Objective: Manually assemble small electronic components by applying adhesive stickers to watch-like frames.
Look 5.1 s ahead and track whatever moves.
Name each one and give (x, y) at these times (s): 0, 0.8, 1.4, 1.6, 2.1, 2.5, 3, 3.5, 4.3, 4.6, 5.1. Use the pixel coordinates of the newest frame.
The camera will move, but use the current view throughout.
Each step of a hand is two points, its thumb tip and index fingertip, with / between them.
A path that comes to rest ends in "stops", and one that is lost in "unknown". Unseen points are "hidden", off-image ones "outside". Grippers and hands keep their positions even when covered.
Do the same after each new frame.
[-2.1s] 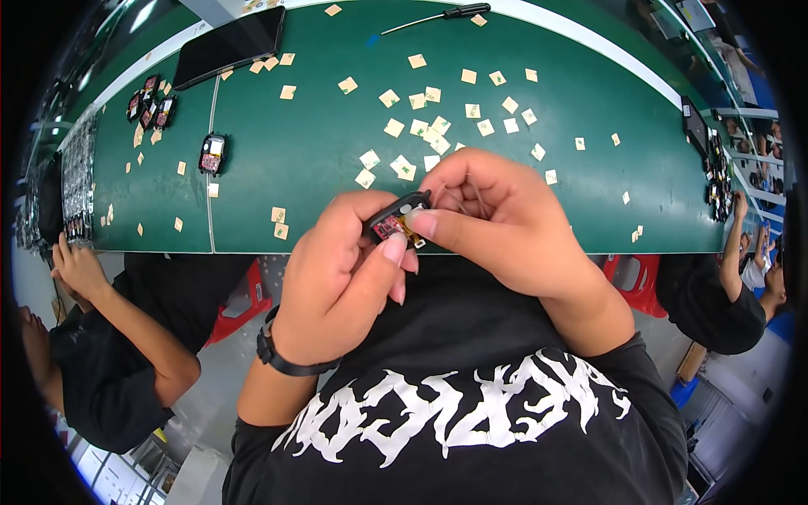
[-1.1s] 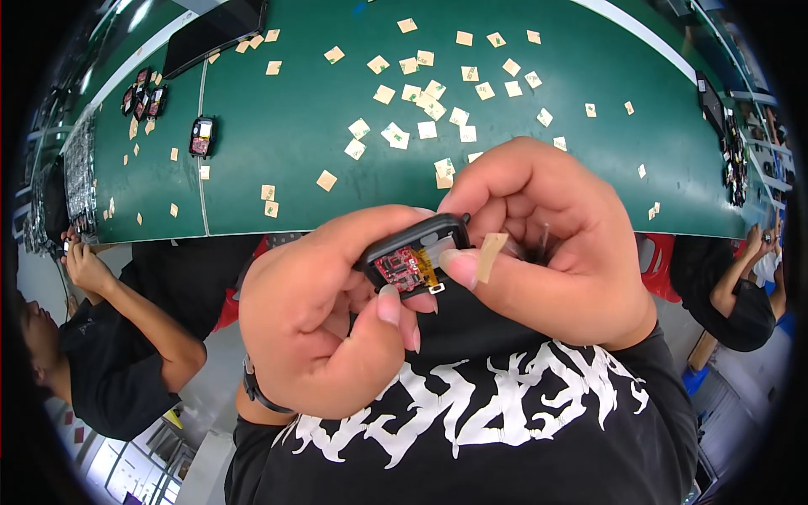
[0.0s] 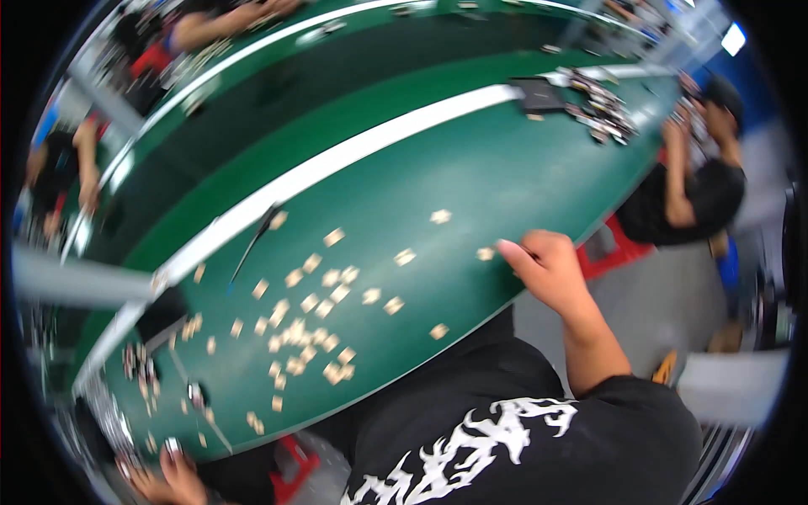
black watch frame with red circuit board: hidden (579, 110) (442, 367) (413, 379) (343, 370) (326, 358) (328, 354) (329, 357) stops
metal tweezers: hidden hidden (478, 382) (450, 394) (402, 370) (369, 352) (352, 354) (361, 343) (361, 333) (356, 344) (342, 339)
tan sticker backing square: hidden hidden hidden hidden hidden hidden hidden hidden hidden (331, 335) (315, 328)
left hand: (173, 449)/(171, 444) (154, 418)/(146, 417) (416, 367)/(438, 318) (398, 379)/(420, 337) (337, 380)/(323, 341) (328, 363)/(313, 346) stops
right hand: (505, 247)/(531, 266) (572, 121)/(581, 110) (482, 369)/(448, 348) (454, 393)/(415, 377) (443, 351)/(428, 387) (377, 362)/(372, 348) (362, 359)/(373, 353) (349, 364)/(339, 341) (349, 356)/(349, 345) (344, 359)/(343, 351) (332, 357)/(344, 355)

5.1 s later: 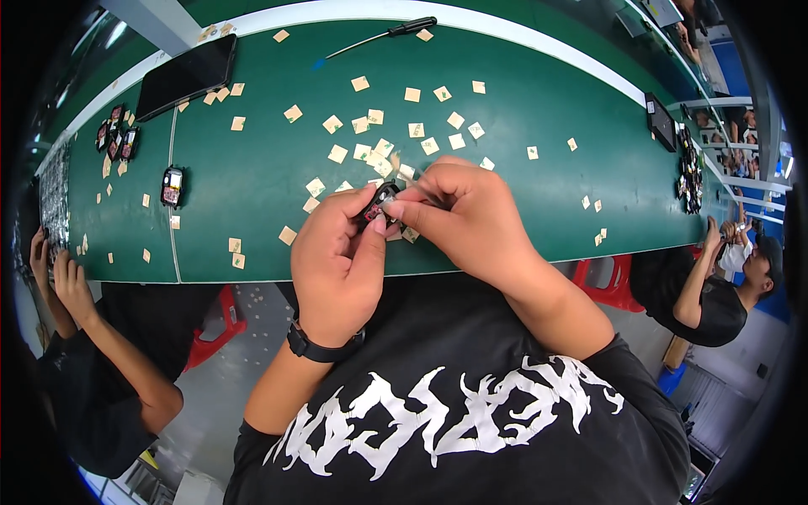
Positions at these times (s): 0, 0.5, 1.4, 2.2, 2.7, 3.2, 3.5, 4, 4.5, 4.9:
black watch frame with red circuit board: (381, 208) (379, 215) (432, 273) (287, 225) (151, 261) (124, 250) (117, 240) (114, 246) stops
black watch frame with red circuit board: hidden hidden hidden hidden hidden hidden hidden (518, 229) (391, 250) (374, 204)
metal tweezers: (423, 192) (417, 177) (476, 235) hidden hidden hidden hidden hidden (476, 223) (477, 224)
tan sticker backing square: (395, 162) (385, 146) (451, 198) hidden hidden hidden hidden hidden hidden hidden
left hand: (380, 222)/(377, 190) (370, 229)/(367, 197) (406, 295)/(411, 231) (267, 232)/(263, 218) (144, 260)/(146, 255) (119, 253)/(124, 252) (111, 242)/(114, 241) (141, 222)/(150, 210) (399, 245)/(416, 208) (369, 209)/(369, 182)
right hand: (398, 207)/(410, 213) (386, 215)/(406, 207) (440, 279)/(461, 271) (597, 179)/(590, 181) (672, 182)/(676, 188) (673, 180)/(679, 190) (682, 187)/(684, 191) (528, 260)/(552, 217) (470, 248)/(473, 224) (450, 229)/(492, 246)

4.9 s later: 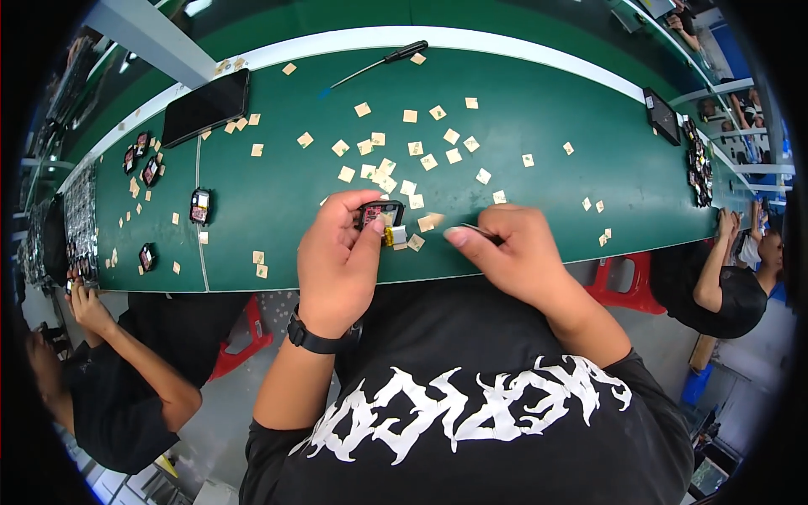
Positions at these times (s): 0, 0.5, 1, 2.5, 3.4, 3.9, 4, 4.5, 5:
black watch frame with red circuit board: (383, 217) (375, 209) (370, 209) (371, 224) (394, 266) (406, 299) (409, 304) (414, 308) (418, 313)
metal tweezers: (478, 231) (404, 216) (425, 223) (422, 187) (440, 237) (480, 237) (475, 255) (447, 340) (434, 337)
tan sticker backing square: hidden hidden hidden hidden hidden (469, 226) (499, 289) hidden hidden
left hand: (378, 221)/(377, 197) (372, 210)/(370, 189) (359, 209)/(365, 184) (362, 227)/(367, 204) (385, 279)/(394, 255) (380, 307)/(404, 255) (386, 318)/(404, 258) (393, 329)/(406, 267) (380, 330)/(410, 270)
right hand: (453, 237)/(495, 252) (424, 233)/(435, 222) (416, 232)/(422, 226) (383, 222)/(408, 211) (409, 277)/(423, 266) (457, 260)/(470, 262) (471, 296)/(499, 283) (465, 329)/(477, 315) (464, 327)/(476, 317)

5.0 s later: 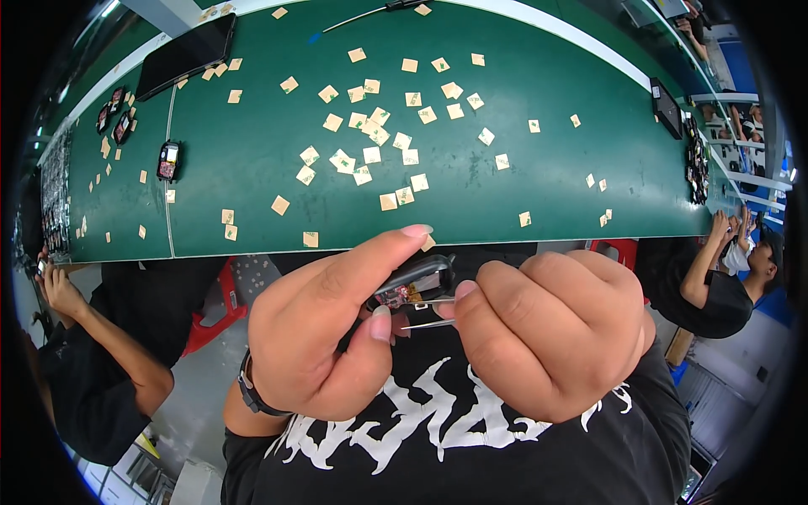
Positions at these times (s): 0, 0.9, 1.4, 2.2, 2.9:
black watch frame with red circuit board: (414, 283) (414, 284) (406, 287) (405, 283) (377, 259)
metal tweezers: (432, 313) (432, 315) (426, 320) (423, 317) (435, 285)
left hand: (366, 304)/(407, 228) (367, 305)/(406, 224) (368, 304)/(408, 225) (373, 316)/(390, 220) (371, 280)/(383, 231)
right hand: (466, 302)/(485, 291) (469, 303)/(486, 295) (470, 308)/(483, 303) (475, 296)/(481, 301) (481, 275)/(486, 265)

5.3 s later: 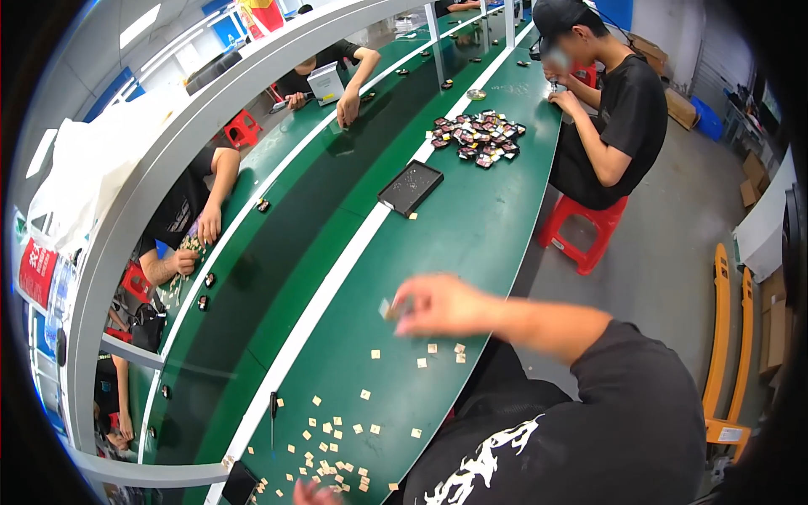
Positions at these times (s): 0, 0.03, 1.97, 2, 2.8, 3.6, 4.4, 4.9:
black watch frame with red circuit board: (396, 307) (390, 339) (360, 469) (360, 469) (364, 468) (360, 466) stops
metal tweezers: hidden hidden (374, 456) (372, 456) (376, 458) (376, 450) (370, 459) (355, 452)
left hand: (327, 492)/(305, 480) (341, 485)/(313, 471) (364, 476)/(347, 451) (363, 475)/(346, 451) (369, 474)/(356, 452) (367, 476)/(346, 453) stops
right hand: (403, 333)/(399, 306) (398, 362)/(392, 336) (380, 461)/(371, 452) (379, 461)/(370, 451) (376, 464)/(366, 461) (371, 465)/(365, 462) (366, 463)/(356, 460) (352, 467)/(357, 464)

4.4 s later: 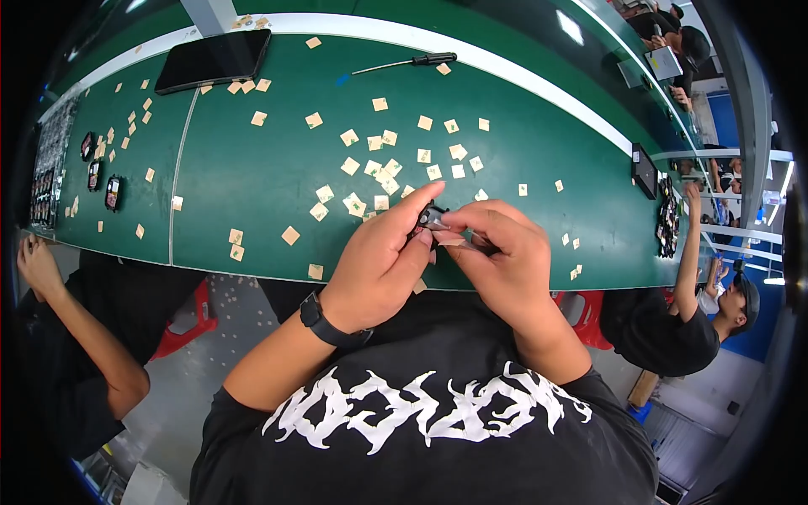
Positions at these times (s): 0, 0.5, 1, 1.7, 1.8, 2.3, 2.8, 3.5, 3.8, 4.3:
black watch frame with red circuit board: (429, 218) (425, 222) (426, 231) (408, 224) (407, 223) (404, 225) (398, 220) (462, 273) (483, 274) hidden
metal tweezers: (467, 240) (476, 218) (475, 207) (431, 267) (426, 266) (422, 270) (517, 217) hidden hidden hidden
left hand: (422, 238)/(438, 188) (418, 240)/(432, 187) (418, 250)/(435, 196) (414, 236)/(414, 179) (409, 234)/(412, 179) (403, 236)/(409, 181) (407, 224)/(404, 175) (453, 324)/(460, 190) (481, 308)/(480, 197) (138, 204)/(132, 191)
right hand: (447, 235)/(450, 220) (439, 221)/(438, 223) (433, 231)/(444, 219) (429, 256)/(425, 220) (427, 256)/(421, 219) (420, 269)/(417, 224) (505, 229)/(501, 206) (612, 230)/(611, 256) (611, 223)/(608, 250) (630, 229)/(625, 256)

